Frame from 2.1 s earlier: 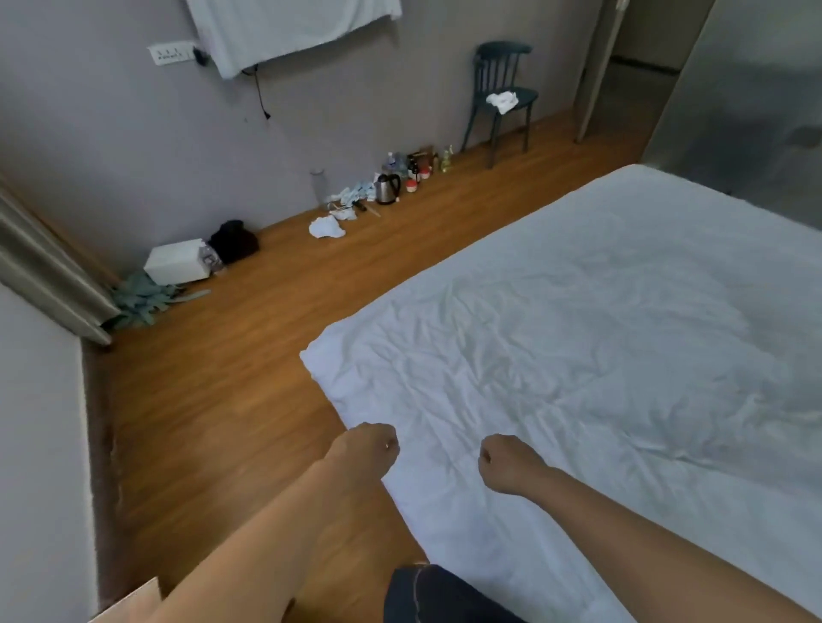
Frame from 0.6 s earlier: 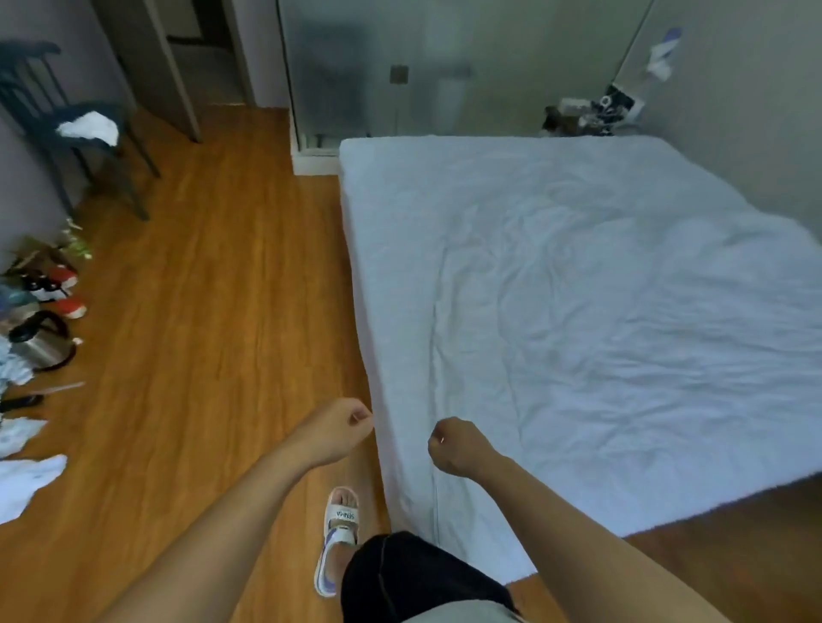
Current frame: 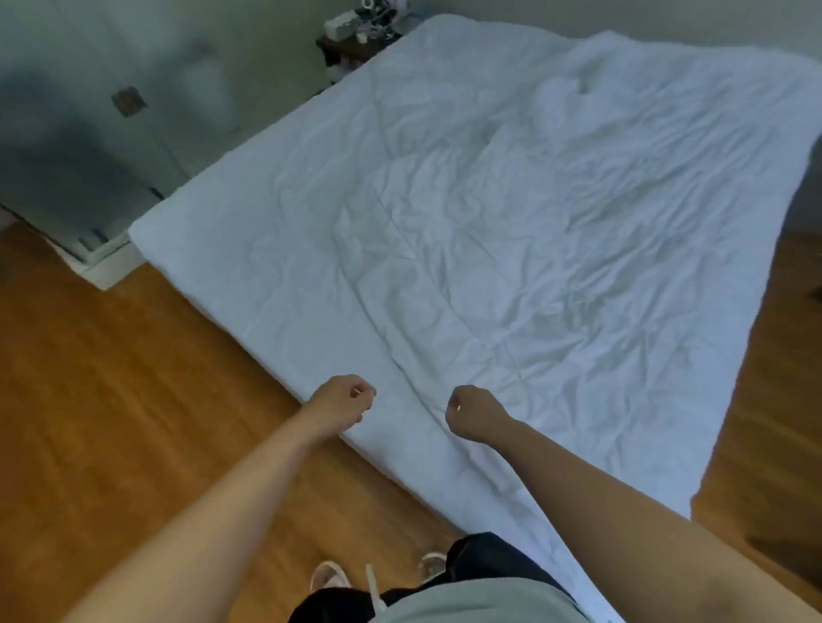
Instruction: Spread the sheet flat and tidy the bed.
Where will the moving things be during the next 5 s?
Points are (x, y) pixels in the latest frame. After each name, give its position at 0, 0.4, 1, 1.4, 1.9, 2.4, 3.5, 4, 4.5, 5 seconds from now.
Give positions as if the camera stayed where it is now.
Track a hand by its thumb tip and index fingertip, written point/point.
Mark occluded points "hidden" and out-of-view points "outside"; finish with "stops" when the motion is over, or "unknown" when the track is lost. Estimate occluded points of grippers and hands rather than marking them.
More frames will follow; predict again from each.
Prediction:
white quilt: (578, 231) (578, 231) (504, 266) (470, 296) (481, 267) (447, 258) (396, 198) (416, 211) (468, 230) (406, 203)
left hand: (371, 393)/(376, 400) (382, 354)/(415, 321) (401, 313)/(407, 306) (332, 385)/(331, 374) (309, 273)/(310, 254) (314, 303)/(320, 300) (238, 245)/(228, 257) (257, 241)/(248, 258) (340, 230)/(338, 238) (222, 280)/(217, 284)
right hand: (454, 410)/(456, 412) (423, 394)/(452, 363) (447, 367)/(447, 365) (386, 430)/(382, 433) (352, 435)/(381, 433) (309, 240)/(349, 245) (313, 233)/(326, 232) (338, 223)/(342, 226) (358, 240)/(358, 239) (308, 204)/(331, 226)

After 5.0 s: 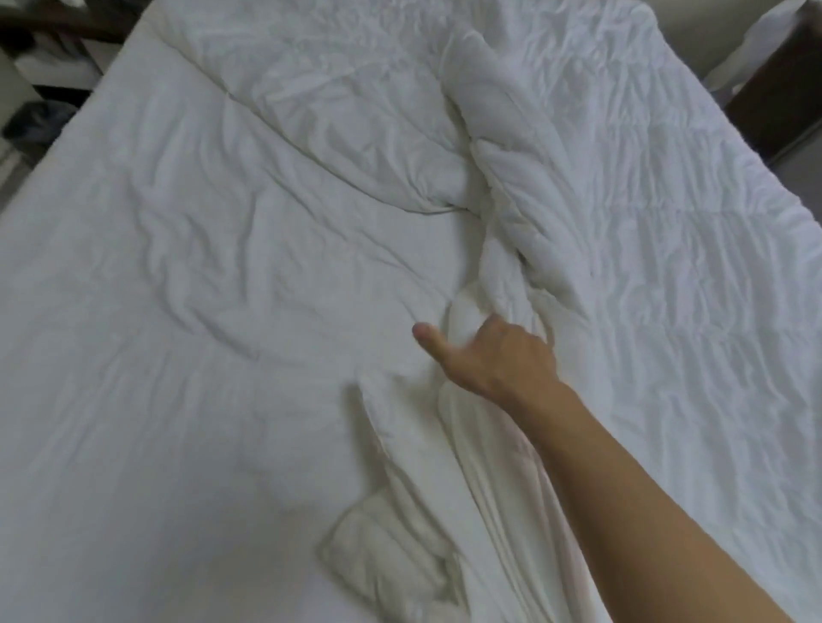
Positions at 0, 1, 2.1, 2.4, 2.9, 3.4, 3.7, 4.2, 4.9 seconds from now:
white quilt: (591, 244) (95, 341) (157, 340) (289, 311) (377, 343) (393, 377) (316, 313) (22, 251) (19, 164)
left hand: outside outside (13, 548)/(55, 510) outside/(267, 617) (316, 587)/(292, 612) (328, 587)/(338, 522) (96, 446)/(89, 398) outside outside
right hand: (433, 335)/(479, 349) (8, 467)/(81, 434) (153, 578)/(196, 514) outside/(419, 594) (498, 596)/(497, 579) (402, 548)/(411, 496) (370, 549)/(392, 503) outside/(43, 342) outside/(19, 310)

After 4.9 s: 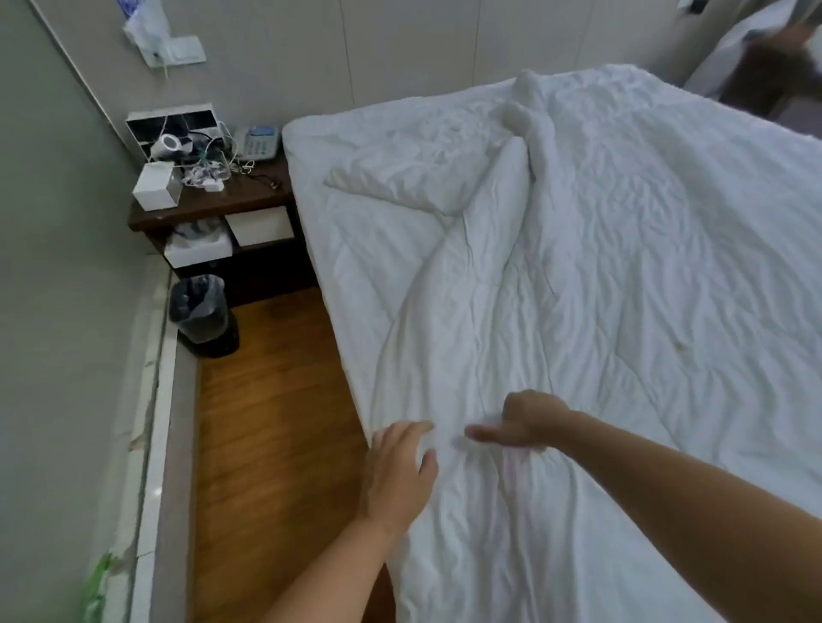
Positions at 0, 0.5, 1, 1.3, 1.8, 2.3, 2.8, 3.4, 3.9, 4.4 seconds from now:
white quilt: (616, 283) (531, 208) (479, 136) (455, 114) (449, 81) (371, 83) (363, 83) (444, 111) (489, 77) (509, 103)
left hand: (438, 449)/(431, 417) (413, 381)/(413, 386) (359, 211)/(361, 202) (355, 156)/(354, 168) (373, 127)/(371, 132) (304, 108)/(306, 101) (284, 102)/(286, 92) (392, 110)/(400, 105) (397, 123)/(407, 116) (415, 109)/(412, 100)
right hand: (464, 428)/(512, 429) (422, 263)/(467, 261) (404, 207)/(416, 177) (389, 190)/(399, 184) (365, 149)/(373, 157) (295, 117)/(297, 127) (348, 112)/(350, 117) (408, 107)/(409, 107) (450, 73)/(454, 105) (464, 100)/(460, 111)

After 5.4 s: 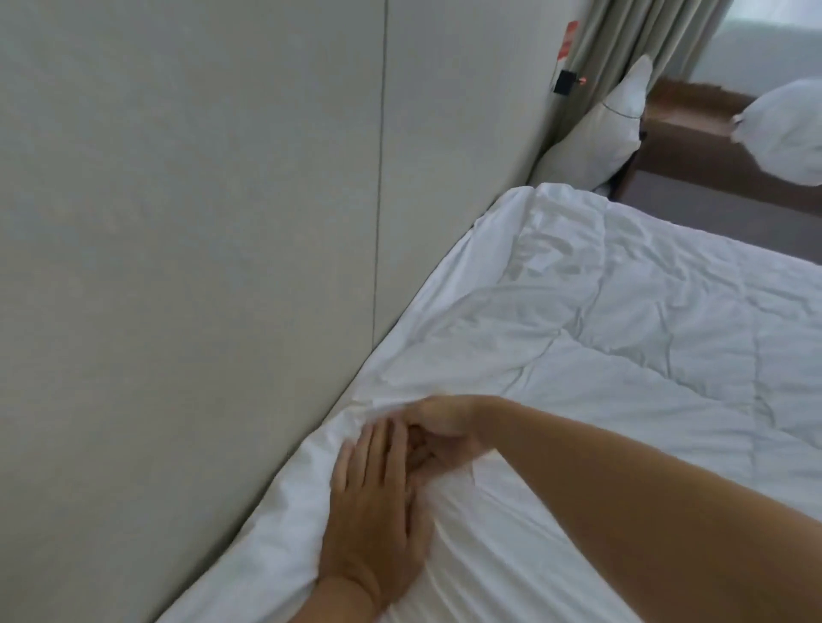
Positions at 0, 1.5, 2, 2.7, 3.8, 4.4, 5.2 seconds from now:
white quilt: (655, 385) (679, 480) outside hidden outside stops
left hand: (413, 491)/(399, 425) (413, 486)/(406, 436) outside/(526, 548) unknown
right hand: (391, 433)/(384, 456) (589, 617)/(596, 533) outside unknown

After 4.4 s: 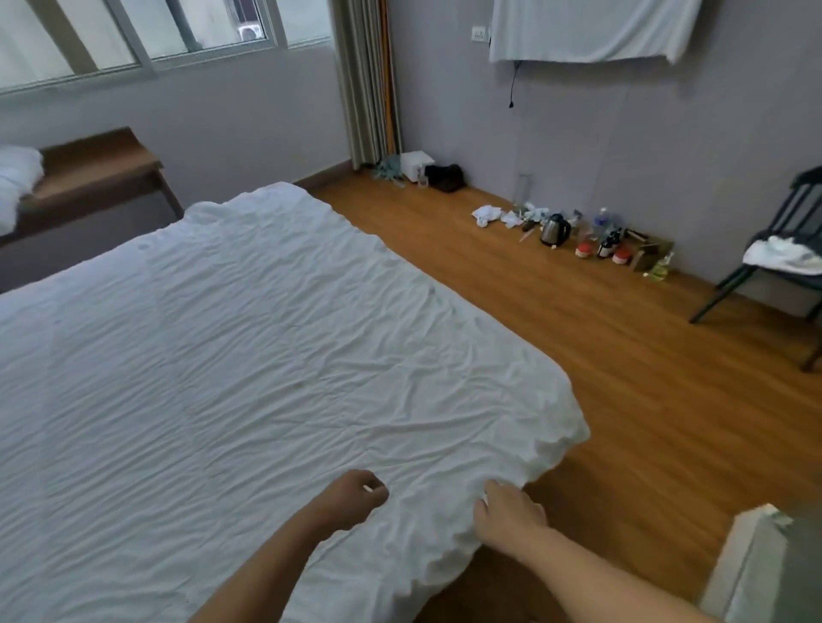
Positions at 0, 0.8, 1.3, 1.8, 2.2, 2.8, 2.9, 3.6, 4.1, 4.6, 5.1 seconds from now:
white quilt: (231, 398) (231, 398) (373, 342) (371, 316) (342, 331) (304, 279) (305, 269) (259, 263) (233, 235) (218, 201) (205, 221)
left hand: (385, 495)/(384, 501) (528, 345)/(503, 360) (507, 359)/(497, 363) (527, 342)/(526, 339) (523, 327)/(515, 344) (393, 271)/(389, 274) (393, 270)/(395, 270) (348, 229)/(332, 235) (319, 205)/(315, 214) (284, 183)/(278, 192) (268, 188)/(265, 196)
right hand: (478, 501)/(485, 509) (553, 340)/(548, 340) (507, 315)/(500, 320) (506, 282)/(507, 284) (444, 257)/(432, 268) (369, 240)/(357, 249) (364, 238)/(360, 245) (331, 208)/(307, 212) (305, 204)/(303, 210) (266, 186)/(251, 184) (273, 192)/(270, 195)

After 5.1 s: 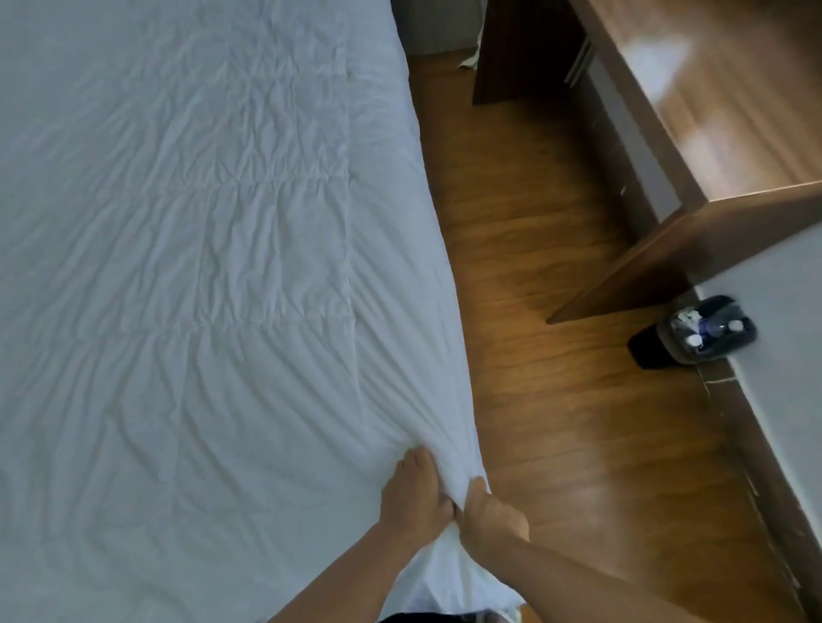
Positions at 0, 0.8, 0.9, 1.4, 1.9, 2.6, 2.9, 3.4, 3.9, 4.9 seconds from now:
white quilt: (193, 270) (108, 174) (108, 174) (108, 174) (108, 174) (108, 174) (108, 174) outside outside outside
left hand: (455, 495)/(429, 468) (527, 253)/(528, 267) (528, 217)/(519, 234) (413, 46)/(411, 63) outside outside outside outside outside outside
right hand: (462, 506)/(476, 490) (658, 188)/(637, 174) (652, 166)/(635, 154) (537, 26)/(535, 36) outside outside outside outside outside outside

